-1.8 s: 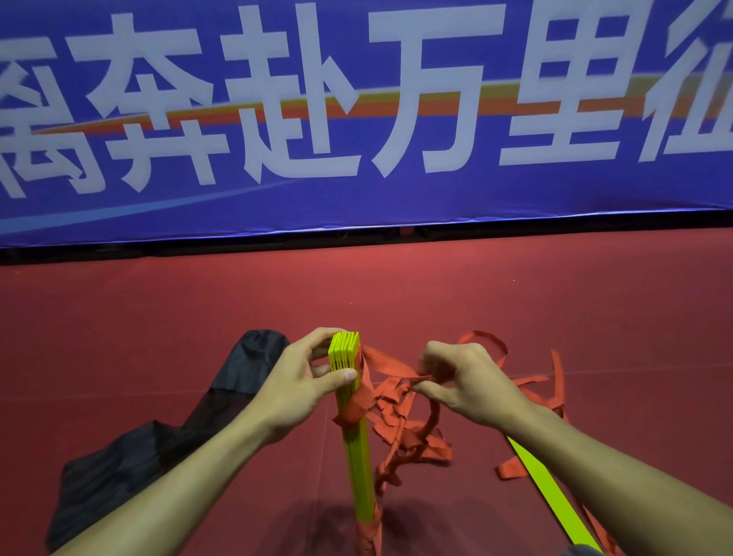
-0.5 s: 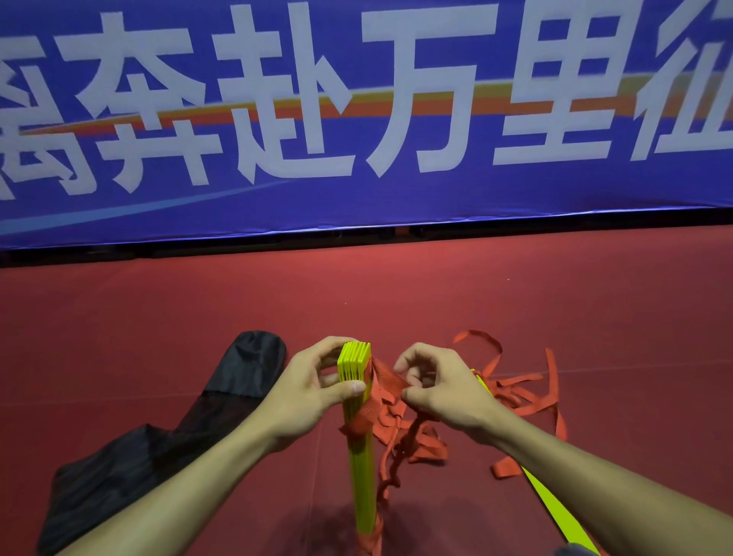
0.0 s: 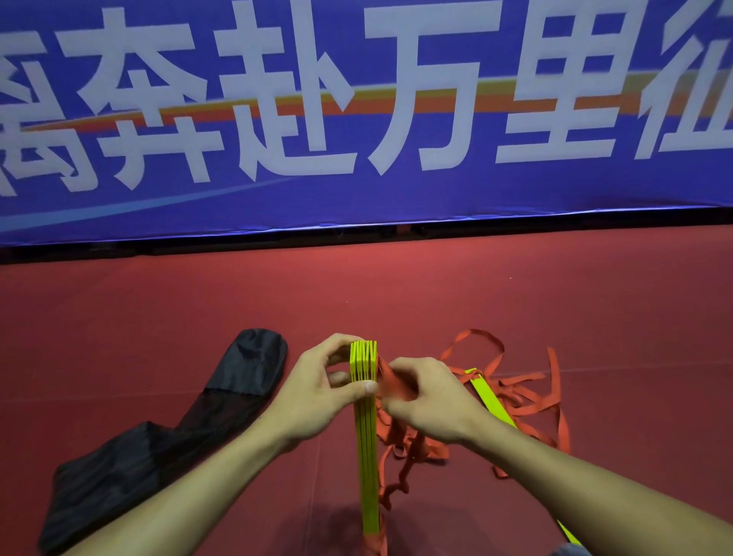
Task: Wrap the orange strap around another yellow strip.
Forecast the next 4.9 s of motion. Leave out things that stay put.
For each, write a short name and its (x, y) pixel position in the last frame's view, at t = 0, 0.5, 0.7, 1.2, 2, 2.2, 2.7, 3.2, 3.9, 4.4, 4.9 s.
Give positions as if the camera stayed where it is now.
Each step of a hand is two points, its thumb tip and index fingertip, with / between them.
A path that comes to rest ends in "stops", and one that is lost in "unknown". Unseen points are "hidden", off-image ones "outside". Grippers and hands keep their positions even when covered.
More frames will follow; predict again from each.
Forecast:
bundle of yellow strips: (366, 445) (368, 446) (366, 445) (375, 447) (372, 444) (374, 443) (378, 442) (377, 442) (379, 439) (386, 440) (383, 446)
orange strap: (401, 422) (405, 416) (406, 415) (411, 418) (402, 427) (403, 426) (416, 419) stops
left hand: (371, 386)/(368, 352) (372, 386)/(365, 357) (372, 385)/(364, 358) (388, 376)/(389, 334) (389, 356)/(391, 322) (392, 372)/(389, 326) (377, 380)/(383, 333) (376, 385)/(376, 351) (384, 375)/(375, 345) (380, 398)/(381, 330) (389, 406)/(382, 328)
right hand: (376, 400)/(386, 397) (389, 384)/(393, 385) (396, 374)/(398, 388) (386, 384)/(401, 393) (366, 385)/(400, 384) (377, 377)/(402, 384) (382, 374)/(404, 379) (400, 366)/(401, 374) (386, 376)/(413, 380) (390, 370)/(400, 376) (386, 373)/(398, 376)

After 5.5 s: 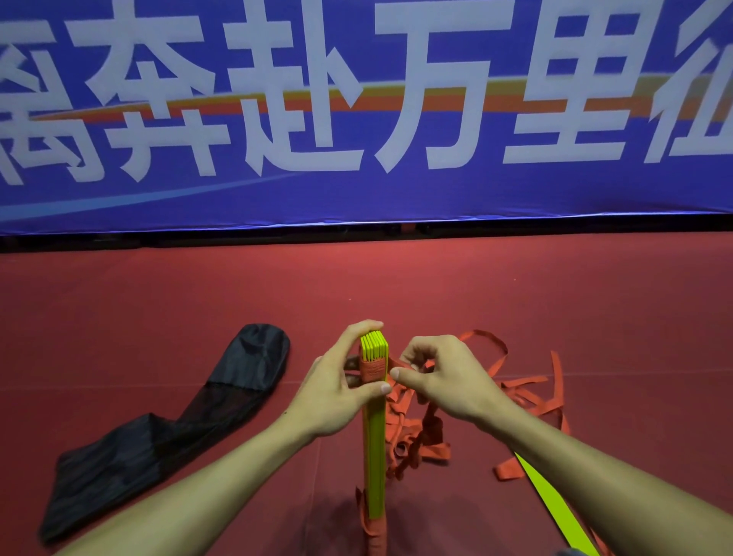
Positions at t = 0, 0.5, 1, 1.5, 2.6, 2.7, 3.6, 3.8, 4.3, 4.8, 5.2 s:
left hand: (388, 387)/(385, 324) (383, 387)/(394, 312) (385, 385)/(383, 315) (384, 367)/(386, 346) (372, 365)/(375, 348) (370, 364)/(373, 346) (378, 387)/(380, 331) (375, 401)/(382, 318) (382, 393)/(379, 324) (383, 385)/(373, 321) (381, 392)/(379, 318)
right hand: (390, 369)/(405, 374) (369, 374)/(417, 368) (387, 363)/(397, 353) (386, 373)/(390, 362) (396, 396)/(405, 376) (397, 392)/(405, 378) (382, 364)/(419, 376) (389, 363)/(419, 375) (393, 362)/(413, 369) (383, 369)/(406, 374) (385, 368)/(415, 375)

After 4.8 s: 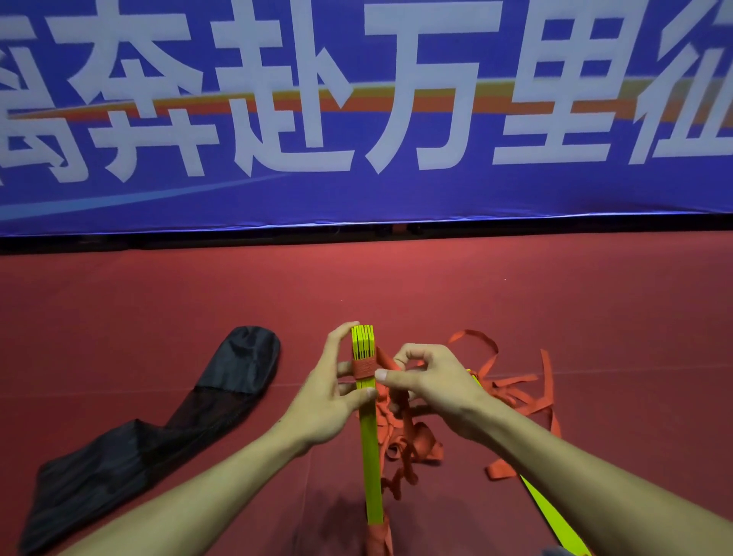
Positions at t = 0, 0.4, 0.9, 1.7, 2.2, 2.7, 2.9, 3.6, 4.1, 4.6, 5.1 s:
bundle of yellow strips: (369, 432) (378, 431) (380, 431) (375, 437) (360, 433) (359, 423) (355, 424) (372, 416) (380, 412) (361, 414) (357, 413)
orange strap: (400, 410) (410, 418) (406, 415) (407, 410) (408, 409) (402, 405) (401, 406) (406, 396) (410, 392) (406, 387) (402, 385)
left hand: (374, 388)/(363, 323) (372, 395)/(369, 321) (376, 383)/(369, 330) (374, 403)/(369, 309) (369, 392)/(363, 305) (383, 379)/(365, 294) (381, 382)/(367, 292) (378, 379)/(365, 305) (382, 388)/(358, 289) (367, 392)/(353, 300) (364, 391)/(346, 302)
right hand: (374, 372)/(397, 376) (376, 371)/(406, 378) (377, 375)/(405, 378) (376, 358)/(408, 369) (383, 364)/(406, 370) (366, 357)/(421, 365) (362, 359)/(422, 365) (376, 340)/(413, 355) (383, 321)/(416, 347) (394, 352)/(397, 352) (401, 345)/(393, 345)

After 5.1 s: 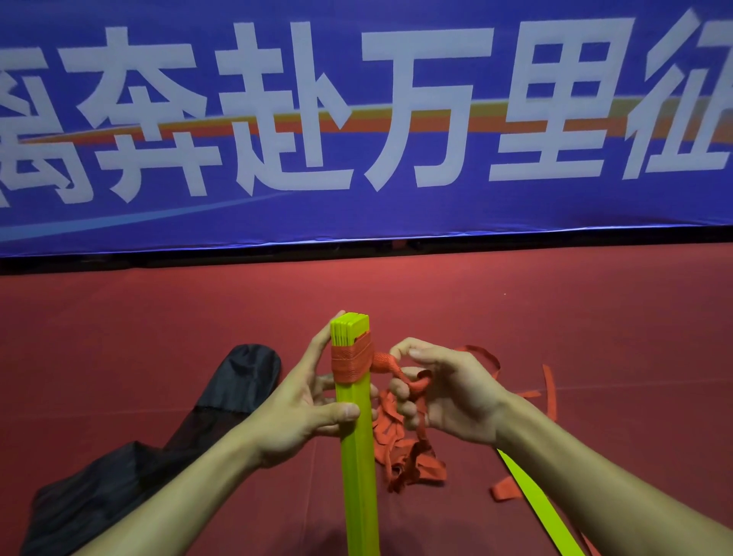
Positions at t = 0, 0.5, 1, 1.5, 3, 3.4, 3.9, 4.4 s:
bundle of yellow strips: (357, 434) (355, 435) (354, 437) (355, 435) (382, 426) (371, 424) (353, 428) (351, 428)
orange strap: (401, 406) (404, 404) (409, 408) (405, 411) (416, 407) (409, 406) stops
left hand: (364, 411)/(345, 322) (360, 411)/(343, 325) (363, 415)/(347, 329) (369, 409)/(356, 319) (384, 400)/(360, 304) (382, 400)/(356, 301) (370, 408)/(342, 312) (366, 409)/(338, 312)
right hand: (399, 365)/(391, 365) (398, 356)/(389, 366) (389, 373)/(402, 371) (392, 377)/(421, 377) (387, 346)/(422, 357) (382, 346)/(410, 359) (389, 362)/(387, 358) (399, 371)/(396, 361)

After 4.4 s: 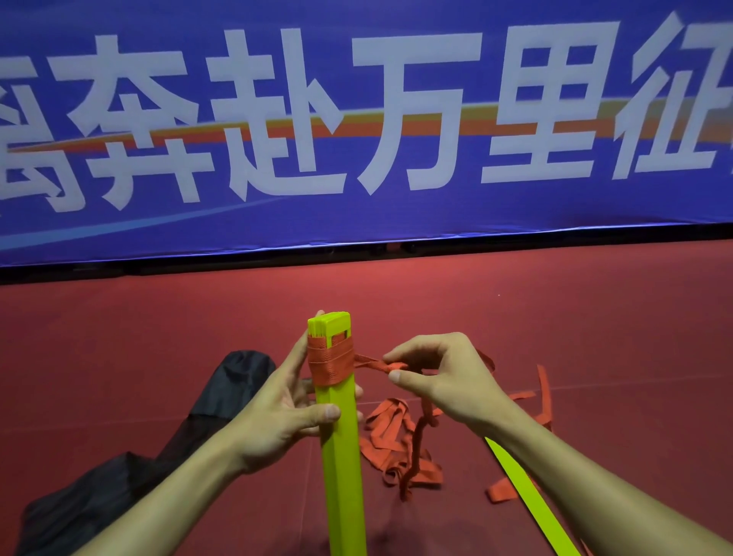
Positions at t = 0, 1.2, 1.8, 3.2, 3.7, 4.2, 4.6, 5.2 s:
bundle of yellow strips: (339, 433) (343, 435) (345, 433) (364, 425) (357, 422) (368, 425) (362, 426) (348, 430)
left hand: (354, 414)/(326, 317) (357, 420)/(334, 323) (363, 403)/(333, 309) (376, 400)/(344, 303) (359, 398)/(356, 320) (366, 414)/(349, 319) (369, 410)/(354, 321) (358, 413)/(341, 327)
right hand: (388, 376)/(384, 365) (383, 380)/(393, 379) (371, 364)/(396, 369) (366, 354)/(404, 365) (368, 355)/(399, 363) (377, 355)/(393, 364) (375, 357)/(379, 364) (377, 378)/(385, 370)

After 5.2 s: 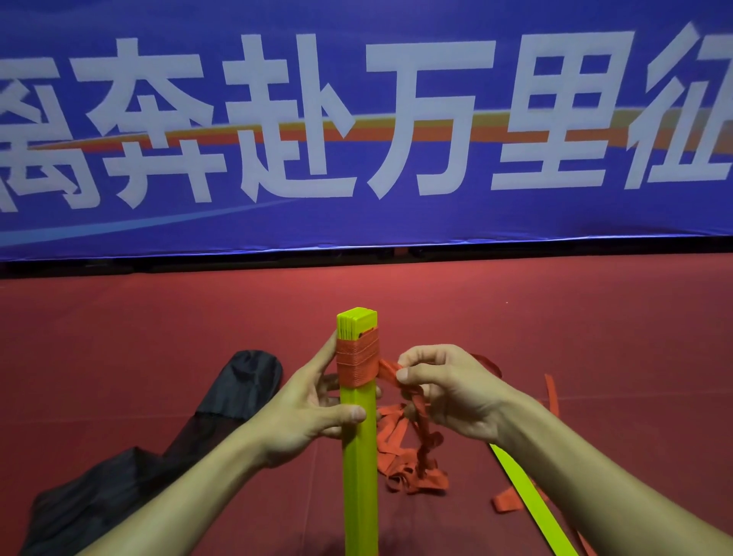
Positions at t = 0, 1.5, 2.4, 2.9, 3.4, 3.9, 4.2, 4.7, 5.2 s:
bundle of yellow strips: (360, 432) (378, 420) (365, 418) (365, 420) (363, 419) (388, 420) (383, 422) (369, 424) (365, 426)
orange strap: (410, 408) (417, 411) (412, 402) (416, 404) (410, 410) (425, 408) (421, 408) (416, 402) (409, 405)
left hand: (370, 416)/(354, 330) (384, 396)/(374, 304) (386, 390)/(356, 302) (386, 396)/(362, 311) (384, 390)/(359, 309) (385, 404)/(368, 314) (383, 406)/(367, 321) (378, 417)/(364, 333) (374, 420)/(361, 336)
right hand: (389, 382)/(398, 374) (378, 350)/(422, 367) (393, 360)/(400, 362) (389, 375)/(407, 374) (379, 357)/(412, 368) (395, 354)/(418, 363) (389, 357)/(415, 366) (409, 382)/(397, 370) (404, 402)/(395, 376)

